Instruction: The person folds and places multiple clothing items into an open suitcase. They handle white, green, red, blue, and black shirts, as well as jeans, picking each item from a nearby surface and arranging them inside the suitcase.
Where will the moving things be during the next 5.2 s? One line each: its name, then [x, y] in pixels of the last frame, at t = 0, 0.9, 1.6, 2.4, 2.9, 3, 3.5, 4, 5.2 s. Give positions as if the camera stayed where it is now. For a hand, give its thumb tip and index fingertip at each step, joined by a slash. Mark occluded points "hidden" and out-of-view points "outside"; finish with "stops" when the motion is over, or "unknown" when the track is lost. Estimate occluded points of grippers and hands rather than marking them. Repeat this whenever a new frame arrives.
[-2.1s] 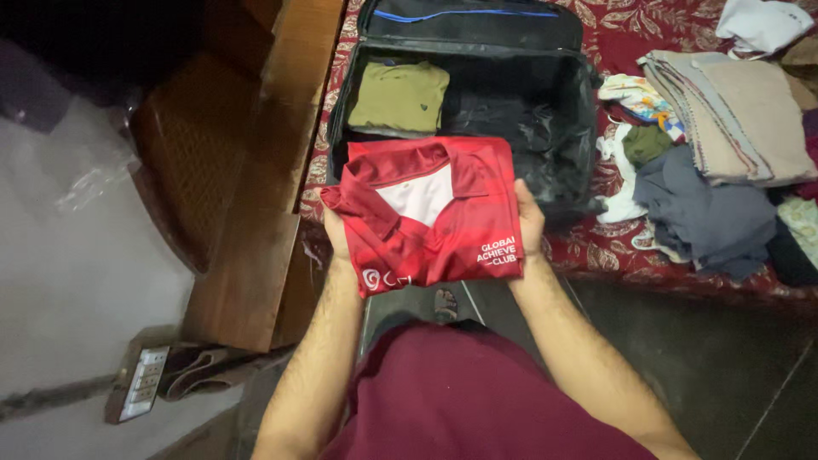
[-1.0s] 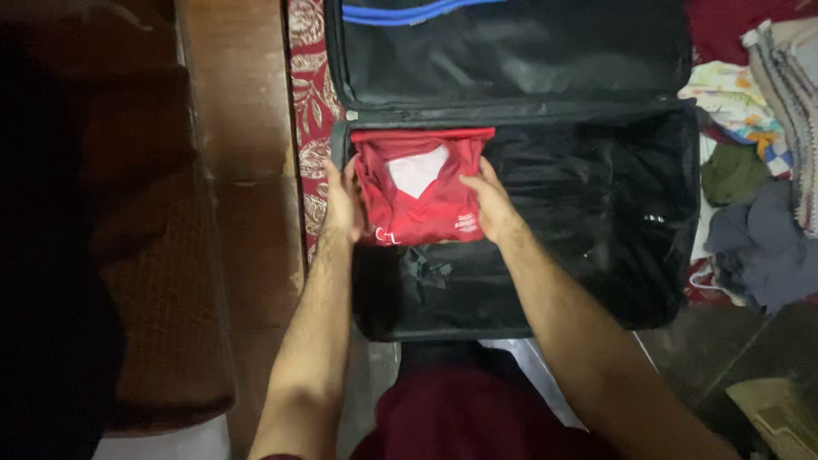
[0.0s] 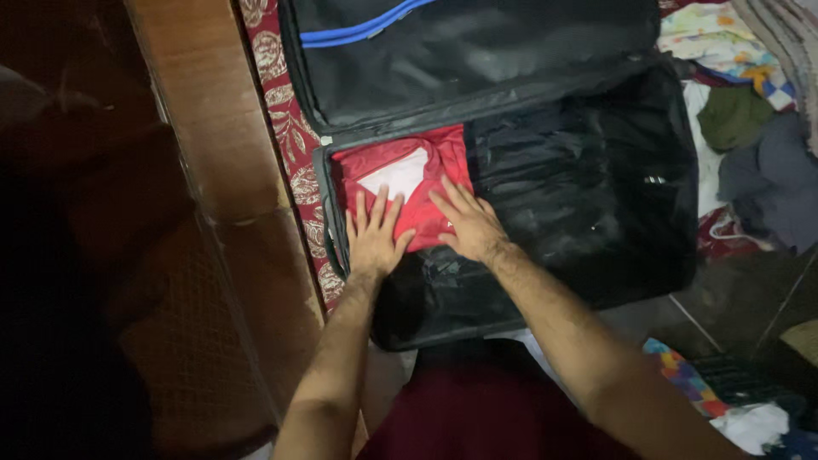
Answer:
left hand: [413, 230]/[397, 193] [739, 416]/[744, 364] outside outside outside outside outside outside outside
right hand: [443, 241]/[432, 192] outside outside outside outside outside outside outside outside

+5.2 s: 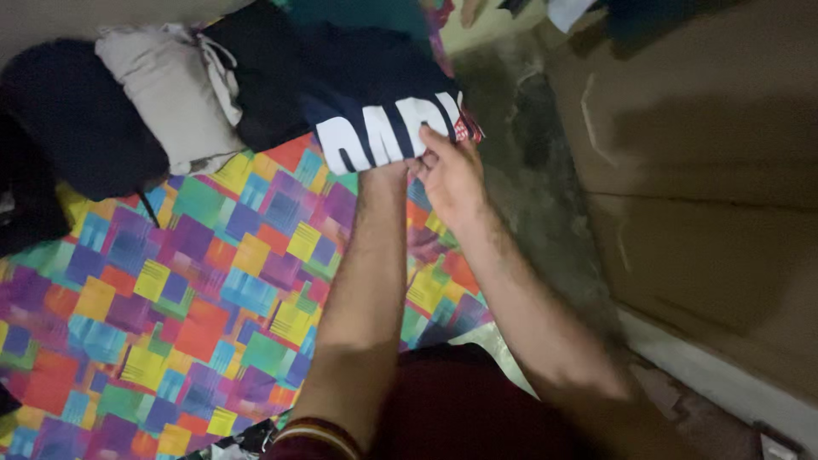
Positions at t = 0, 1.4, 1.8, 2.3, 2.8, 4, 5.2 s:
navy T-shirt with white lettering: [383, 102] outside outside outside outside outside outside
left hand: [370, 98]/[378, 76] outside outside outside outside outside outside
right hand: [429, 134]/[432, 120] outside outside outside outside outside outside

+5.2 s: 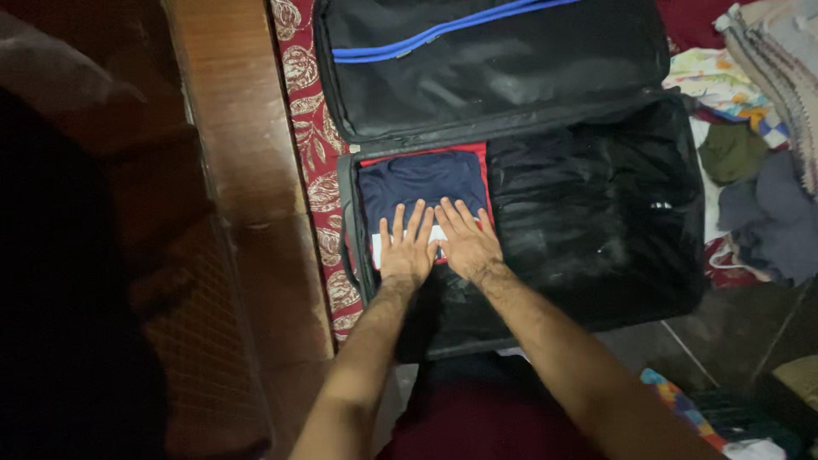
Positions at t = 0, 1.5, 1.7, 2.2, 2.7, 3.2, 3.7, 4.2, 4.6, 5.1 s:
left hand: [437, 243]/[429, 208] outside outside outside outside outside outside outside outside outside
right hand: [439, 244]/[437, 206] outside outside outside outside outside outside outside outside outside

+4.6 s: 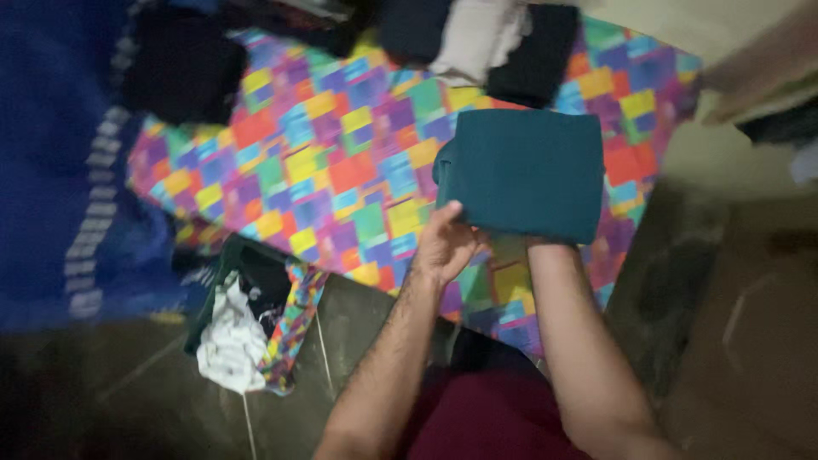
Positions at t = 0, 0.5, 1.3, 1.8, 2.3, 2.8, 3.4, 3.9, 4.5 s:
teal folded shirt: [524, 175] [240, 448] outside outside outside outside outside outside outside
left hand: [454, 202]/[475, 183] outside/[194, 418] outside outside outside outside outside outside outside
right hand: [560, 149]/[539, 125] [270, 381]/[230, 377] outside outside outside outside outside outside outside

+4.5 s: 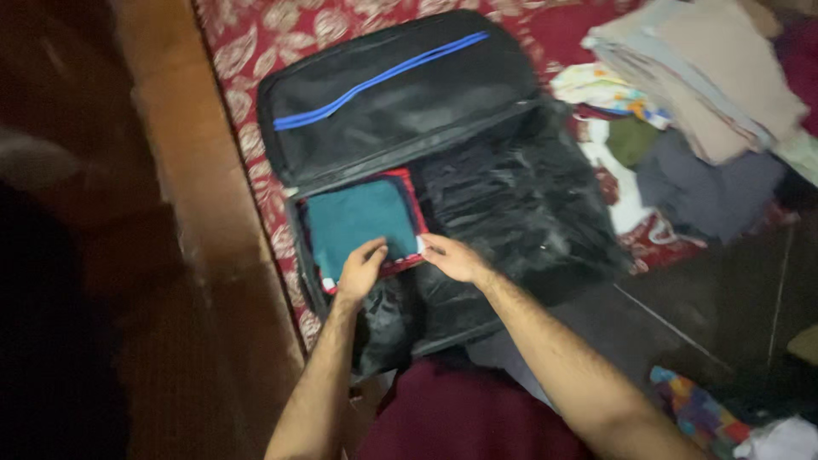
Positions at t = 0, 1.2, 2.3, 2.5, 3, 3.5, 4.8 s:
left hand: [383, 249]/[383, 240] outside outside outside outside outside outside
right hand: [423, 250]/[420, 235] outside outside outside outside outside outside

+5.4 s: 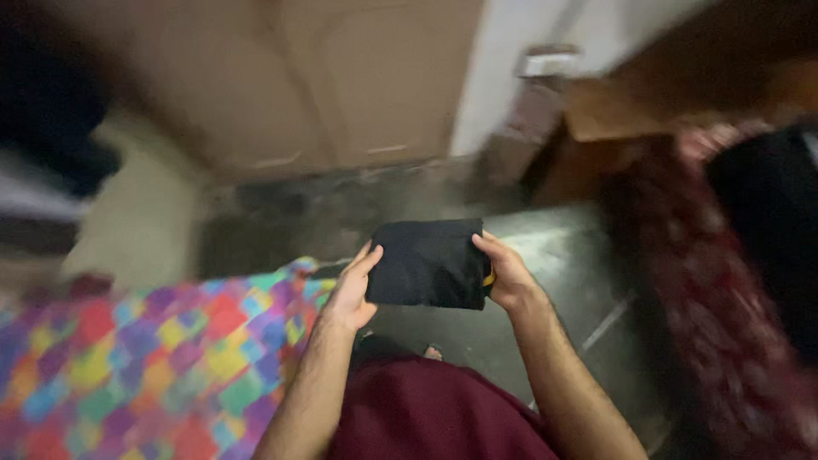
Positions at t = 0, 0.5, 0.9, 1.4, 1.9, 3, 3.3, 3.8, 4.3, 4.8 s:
black folded garment with yellow tag: [427, 264] [661, 266] [768, 251] outside outside [776, 178] [735, 183] [786, 172] [786, 172] hidden
left hand: [380, 247]/[387, 234] [635, 209]/[643, 217] [747, 203]/[755, 209] [810, 169]/[807, 171] outside [756, 154]/[757, 153] [723, 160]/[716, 159] outside outside outside
right hand: [477, 237]/[461, 229] [727, 295]/[711, 276] [804, 281]/[799, 273] outside outside [794, 196]/[796, 199] [755, 200]/[752, 207] outside outside [666, 390]/[695, 376]

